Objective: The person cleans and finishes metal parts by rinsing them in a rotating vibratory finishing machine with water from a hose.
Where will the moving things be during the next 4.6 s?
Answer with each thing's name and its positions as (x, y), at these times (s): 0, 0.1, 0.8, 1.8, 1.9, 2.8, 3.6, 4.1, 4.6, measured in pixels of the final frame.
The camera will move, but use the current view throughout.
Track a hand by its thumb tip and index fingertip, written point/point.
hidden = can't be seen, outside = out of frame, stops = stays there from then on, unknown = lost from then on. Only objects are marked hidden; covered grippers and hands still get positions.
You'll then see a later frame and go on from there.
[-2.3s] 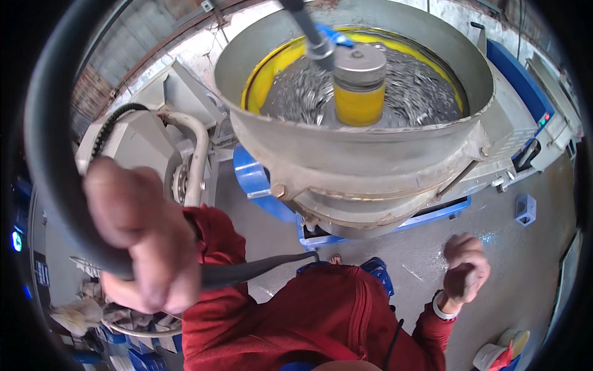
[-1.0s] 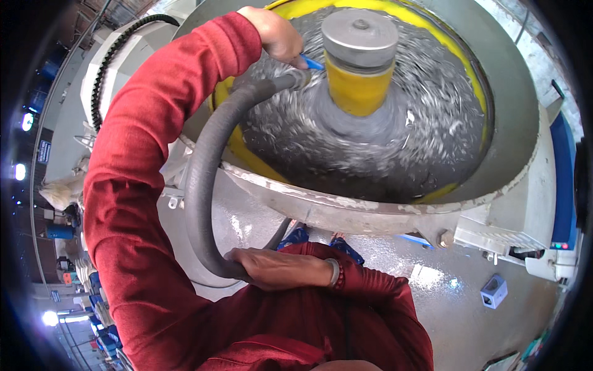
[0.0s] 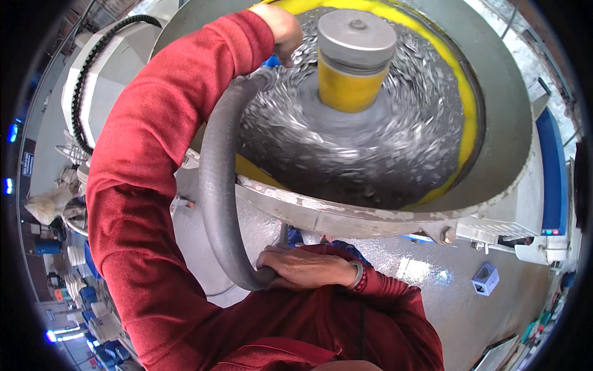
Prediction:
dark grey rubber water hose with blue valve: (217, 181) (212, 187) (227, 185) (218, 178) (214, 178) (228, 183) (204, 158) (212, 169) (209, 174)
left hand: (289, 68)/(271, 51) (286, 69)/(266, 52) (285, 69)/(267, 53) (291, 61)/(275, 49) (293, 59)/(281, 49) (289, 54)/(282, 36) (292, 55)/(281, 35) (296, 56)/(282, 37) (303, 51)/(275, 35)
right hand: (268, 287)/(266, 268) (268, 289)/(265, 269) (266, 291)/(253, 262) (262, 284)/(255, 265) (261, 285)/(255, 265) (261, 285)/(257, 264) (253, 279)/(251, 261) (257, 276)/(256, 261) (255, 276)/(251, 260)

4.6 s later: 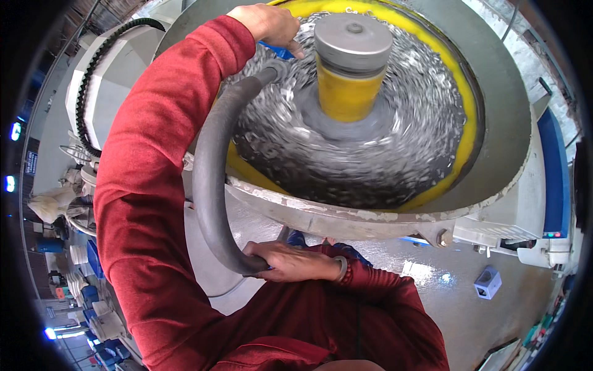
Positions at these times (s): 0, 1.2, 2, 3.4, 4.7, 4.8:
dark grey rubber water hose with blue valve: (208, 176) (199, 185) (196, 193) (143, 158) (144, 129) (142, 132)
left hand: (301, 56)/(274, 40) (301, 62)/(287, 57) (314, 43)/(295, 33) (135, 191)/(130, 145) (151, 157)/(139, 119) (150, 163)/(137, 125)
right hand: (252, 276)/(248, 260) (230, 290)/(219, 263) (247, 285)/(233, 268) (547, 120)/(534, 100) (487, 105)/(481, 80) (487, 106)/(481, 82)

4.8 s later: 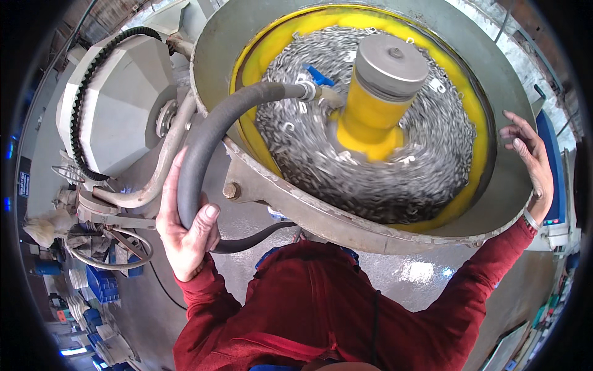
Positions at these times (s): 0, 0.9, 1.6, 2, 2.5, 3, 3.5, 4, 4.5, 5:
dark grey rubber water hose with blue valve: (194, 162) (212, 177) (221, 197) (223, 195) (223, 198) (225, 199) (210, 174) (215, 157) (216, 180) (225, 192)
left hand: (217, 204)/(180, 152) (223, 221)/(192, 186) (239, 214)/(212, 178) (241, 215)/(233, 208) (241, 214)/(231, 211) (244, 213)/(233, 212) (221, 218)/(217, 208) (221, 218)/(222, 210) (228, 215)/(226, 212) (242, 213)/(232, 209)
right hand: (514, 140)/(506, 115) (511, 138)/(509, 108) (540, 132)/(532, 98) (535, 133)/(530, 99) (534, 134)/(530, 100) (529, 133)/(529, 99) (523, 139)/(524, 101) (533, 143)/(527, 101) (523, 142)/(523, 101) (526, 140)/(527, 100)

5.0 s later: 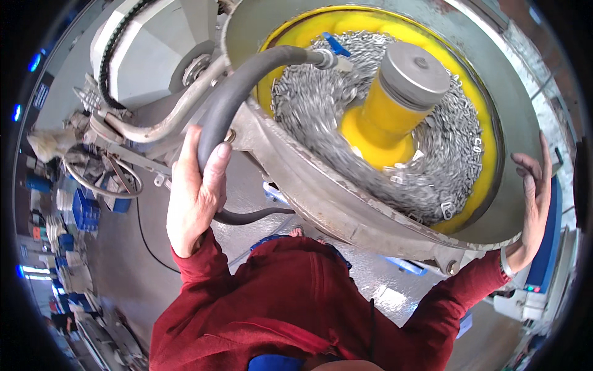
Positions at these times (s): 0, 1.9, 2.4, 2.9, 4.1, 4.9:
dark grey rubber water hose with blue valve: (217, 121) (245, 93) (247, 94) (249, 94) (202, 109) (230, 89)
left hand: (224, 141)/(219, 141) (254, 137)/(237, 106) (253, 134)/(240, 113) (261, 137)/(240, 127) (194, 137)/(191, 125) (228, 101)/(235, 104)

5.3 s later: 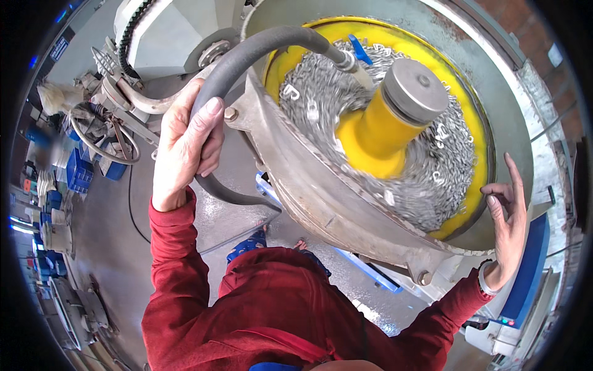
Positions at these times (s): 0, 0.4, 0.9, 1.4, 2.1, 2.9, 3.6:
dark grey rubber water hose with blue valve: (215, 85) (214, 50) (259, 134) (243, 197) (246, 167) (286, 234) (277, 113)
left hand: (211, 96)/(224, 99) (209, 64)/(217, 76) (256, 139)/(265, 120) (232, 144)/(236, 148) (274, 182)/(275, 184) (274, 156)/(275, 149) (222, 199)/(237, 159)
right hand: (489, 197)/(506, 157) (511, 151)/(518, 88) (276, 72)/(305, 37) (282, 69)/(355, 38) (258, 98)/(353, 81) (359, 93)/(450, 99) (271, 60)/(302, 49)

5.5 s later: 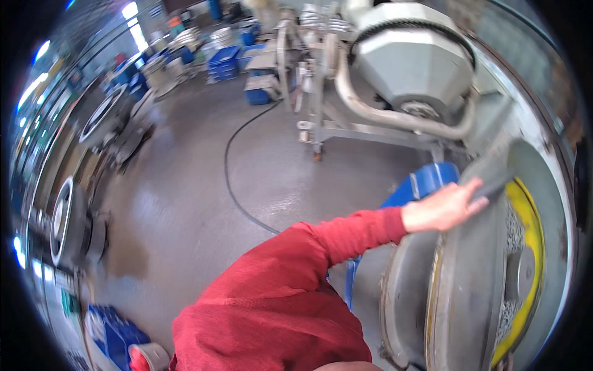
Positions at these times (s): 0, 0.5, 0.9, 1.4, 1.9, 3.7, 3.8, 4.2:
dark grey rubber water hose with blue valve: (491, 186) (488, 183) (489, 183) (491, 182) (492, 182) (504, 198) (508, 202) (474, 167)
left hand: (480, 202)/(475, 181) (481, 199)/(472, 186) (480, 198)/(474, 182) (482, 198)/(476, 181) (480, 198)/(475, 183) (487, 209)/(484, 194) (480, 228)/(494, 219) (467, 175)/(467, 173)

